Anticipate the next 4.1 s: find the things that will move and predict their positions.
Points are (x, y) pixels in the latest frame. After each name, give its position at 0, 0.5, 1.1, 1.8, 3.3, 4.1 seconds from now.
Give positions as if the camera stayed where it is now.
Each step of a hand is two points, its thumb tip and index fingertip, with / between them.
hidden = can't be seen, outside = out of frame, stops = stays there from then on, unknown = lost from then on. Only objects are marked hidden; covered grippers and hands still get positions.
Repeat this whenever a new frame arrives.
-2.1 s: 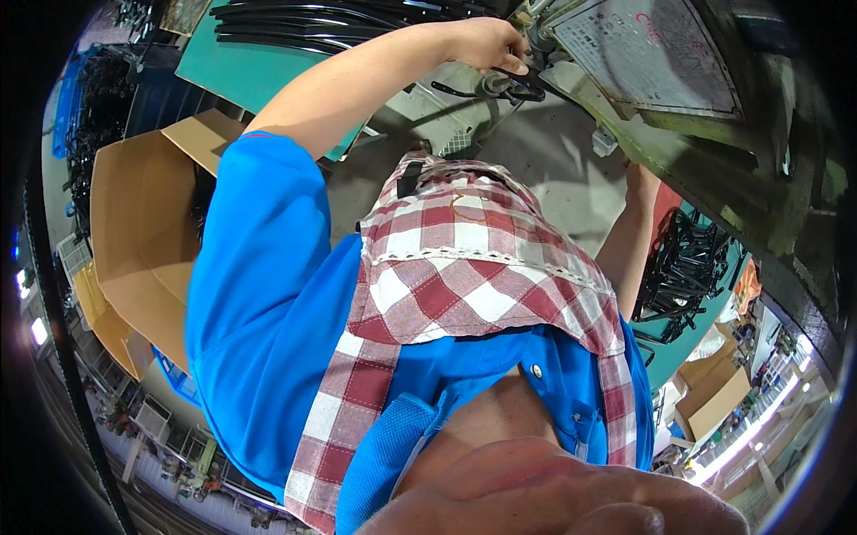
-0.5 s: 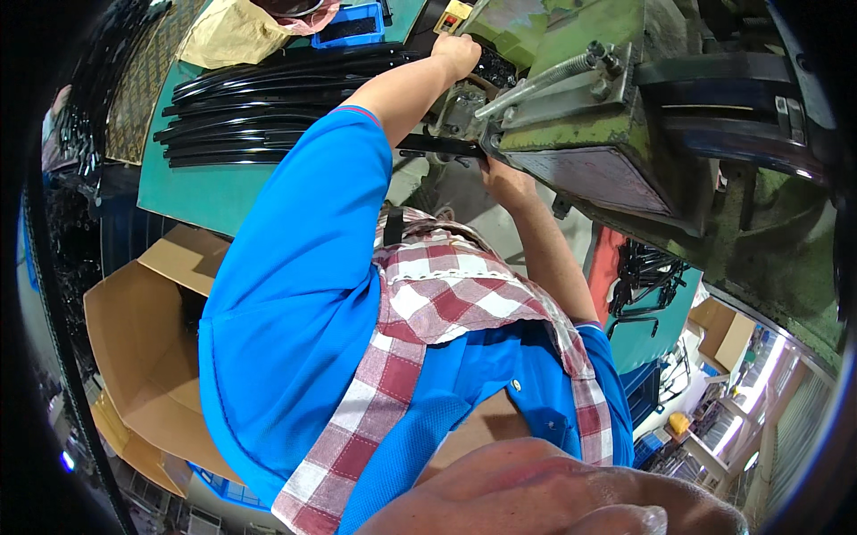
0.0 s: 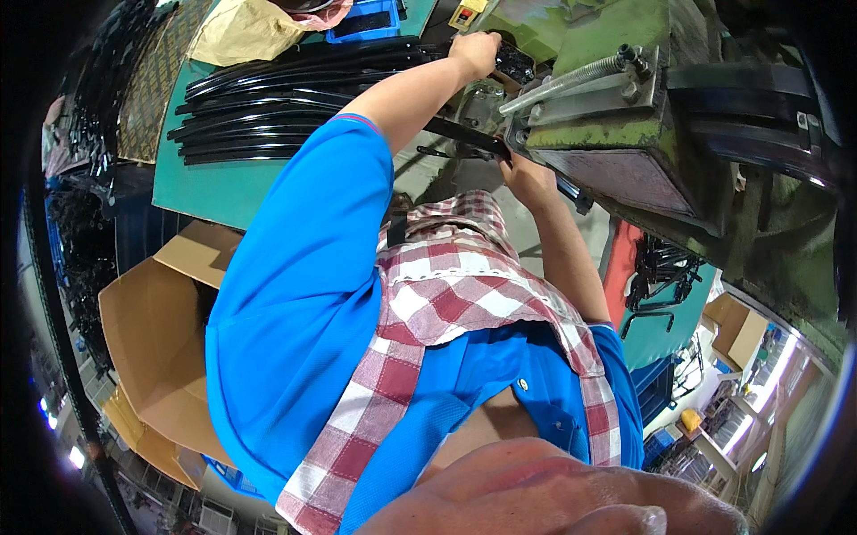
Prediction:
curved black tube with bent bracket: (462, 135) (442, 133) (468, 160) (434, 124) (441, 129) (432, 125)
left hand: (487, 58)/(492, 49) (477, 78)/(478, 68) (520, 137)/(516, 120) (486, 116)/(479, 116) (496, 132)/(476, 134) (494, 144)/(477, 123)
right hand: (500, 159)/(504, 138) (504, 147)/(517, 131) (539, 163)/(534, 142) (484, 127)/(499, 110) (505, 135)/(508, 115) (539, 135)/(552, 116)

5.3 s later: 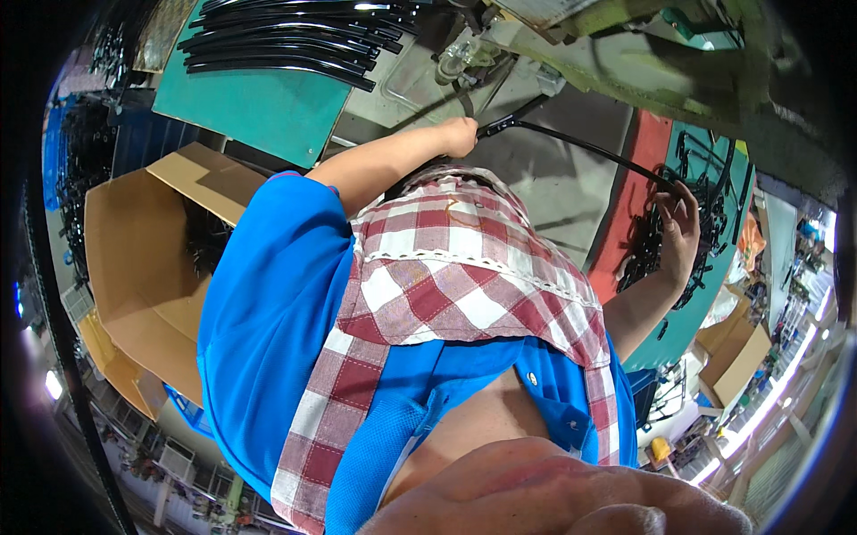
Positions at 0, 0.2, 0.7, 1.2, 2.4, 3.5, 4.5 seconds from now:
curved black tube with bent bracket: (449, 147) (447, 151) (496, 141) (443, 155) (446, 140) (446, 103) (426, 91)
left hand: (474, 141)/(469, 133) (484, 144)/(482, 136) (482, 29)/(484, 25) (517, 15)/(515, 17) (490, 38)/(491, 41) (496, 64)/(474, 64) (402, 63)/(399, 53)
right hand: (664, 221)/(675, 185) (677, 181)/(688, 169) (518, 181)/(525, 178) (510, 235)/(512, 233) (520, 173)/(522, 162) (515, 108)/(519, 89) (548, 95)/(556, 82)

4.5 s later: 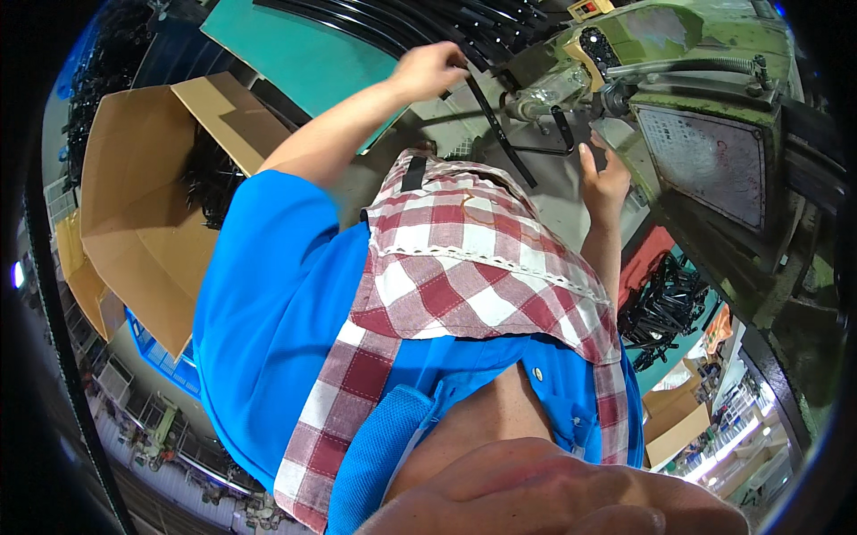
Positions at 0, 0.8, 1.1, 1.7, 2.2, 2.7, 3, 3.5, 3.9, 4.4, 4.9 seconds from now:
curved black tube with bent bracket: (485, 107) (497, 94) (497, 94) (497, 94) (497, 94) (497, 94) (497, 94) (532, 142) (529, 120) (511, 130) (534, 124)
curved black tube: hidden (366, 18) (363, 21) (374, 29) (512, 97) (521, 100) (526, 105) (552, 124) (537, 95) stops
curved black tube: hidden (345, 18) (342, 18) (346, 32) (349, 43) stops
left hand: (460, 70)/(460, 61) (400, 47)/(409, 39) (402, 47)/(410, 40) (422, 65)/(435, 54) (521, 125)/(520, 97) (501, 110)/(490, 77) (510, 106)/(488, 75) (529, 109)/(511, 77) (521, 73)/(524, 58) (520, 86)/(492, 61) (522, 74)/(513, 47)
right hand: (584, 146)/(594, 135) (580, 155)/(587, 146) (567, 154)/(573, 142) (558, 152)/(568, 138) (575, 172)/(586, 156) (611, 192)/(626, 182) (632, 192)/(627, 191) (635, 204)/(635, 195) (630, 159)/(622, 161) (617, 153)/(607, 155) (633, 153)/(621, 155)

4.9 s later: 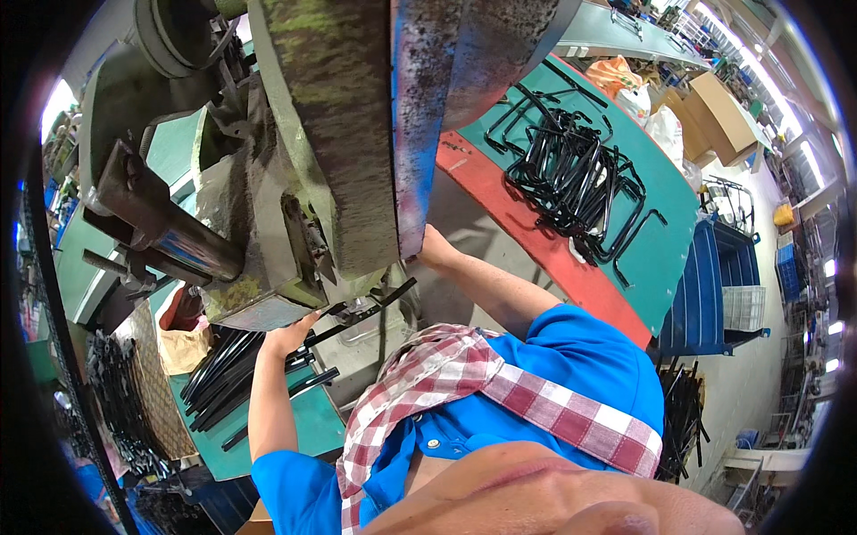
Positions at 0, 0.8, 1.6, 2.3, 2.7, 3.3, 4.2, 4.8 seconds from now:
curved black tube with bent bracket: (355, 320) (363, 325) (359, 334) (350, 329) (353, 332) (332, 356) (335, 341) (350, 334)
curved black tube: (335, 309) (338, 314) (331, 312) (335, 311) (329, 314) (319, 321) (331, 305) (330, 305)
left hand: (320, 313)/(305, 307) (334, 322)/(325, 334) (310, 317)/(315, 306) (325, 316)/(316, 313) (316, 321)/(307, 314) (300, 307)/(301, 294) (319, 295)/(314, 290) (310, 299)/(306, 296)
right hand: (393, 235)/(398, 242) (396, 234)/(400, 243) (391, 225)/(394, 233) (399, 237)/(401, 248) (385, 260)/(384, 238) (357, 291)/(341, 280) (370, 292)/(359, 277) (362, 297)/(355, 287)

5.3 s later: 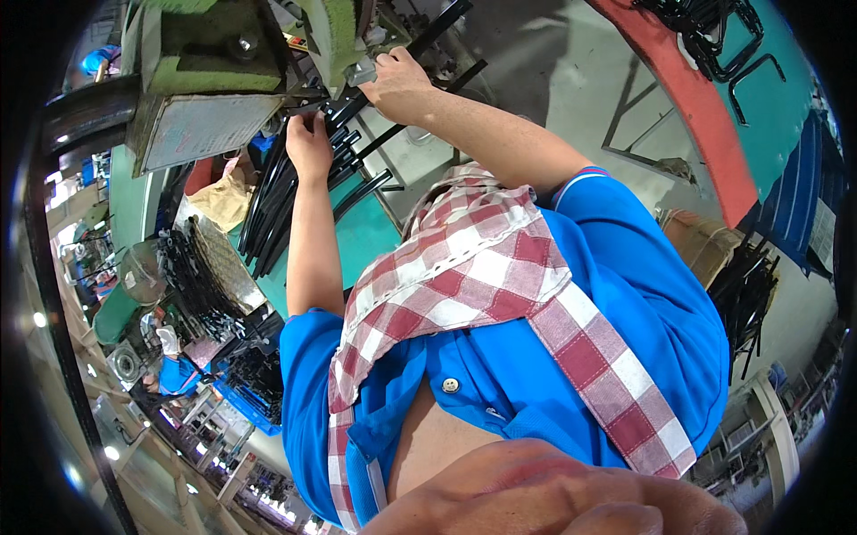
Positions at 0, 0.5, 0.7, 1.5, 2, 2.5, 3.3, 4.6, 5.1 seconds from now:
curved black tube with bent bracket: (382, 139) (373, 145) (369, 145) (358, 163) (378, 145) (368, 154) (417, 152) (374, 154) (391, 113)
curved black tube: (348, 108) (333, 108) (325, 106) (318, 138) (352, 113) (348, 121) (396, 124) (343, 127) (351, 136)
left hand: (319, 114)/(315, 117) (280, 136)/(277, 138) (275, 143)/(271, 145) (297, 148)/(294, 149) (330, 109)/(326, 107) (331, 108)/(322, 106) (380, 71)/(368, 63) (361, 85)/(364, 83) (377, 93)/(368, 101)
right hand: (379, 93)/(378, 87) (331, 112)/(333, 110) (322, 117)/(325, 114) (340, 131)/(331, 125) (390, 89)/(380, 74) (395, 89)/(388, 73) (456, 77)/(440, 66) (365, 102)/(363, 68) (384, 99)/(372, 74)

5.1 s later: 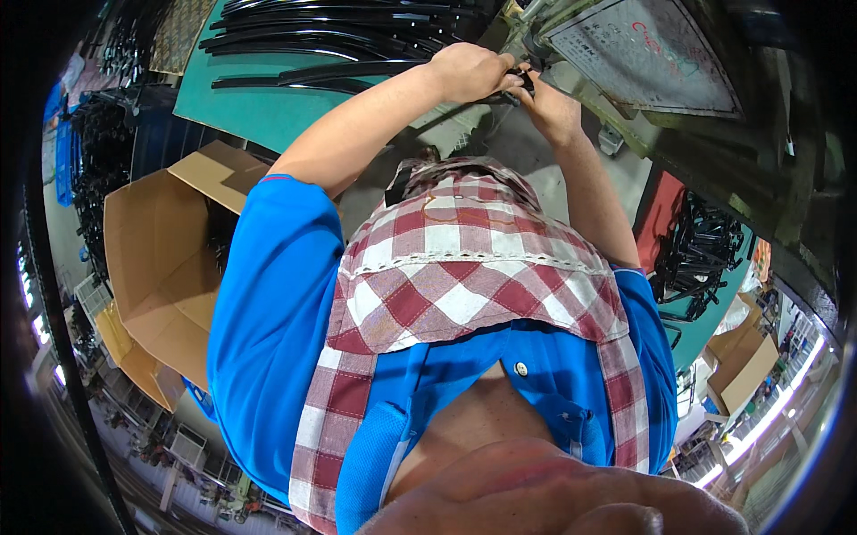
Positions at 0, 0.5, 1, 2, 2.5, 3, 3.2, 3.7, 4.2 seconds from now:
curved black tube with bent bracket: (493, 99) (449, 92) (442, 92) (462, 156) (471, 187) (474, 183) (476, 181) (480, 174) (498, 136)
curved black tube: (449, 67) (466, 65) (456, 64) (481, 130) (440, 162) (449, 145) (450, 146) (465, 156) (479, 162)
left hand: (516, 82)/(496, 72) (518, 85)/(492, 83) (473, 87)/(461, 65) (475, 130)/(463, 141) (412, 168)/(409, 166) (422, 141)/(409, 144) (420, 145)/(415, 147) (411, 143)/(415, 145) (417, 157)/(415, 169)
right hand: (506, 88)/(521, 63) (532, 95)/(535, 77) (532, 95)/(543, 83) (545, 127)/(543, 115) (528, 163)/(530, 152) (552, 157)/(554, 144) (551, 165)/(555, 149) (570, 181)/(577, 163) (580, 191)/(585, 168)

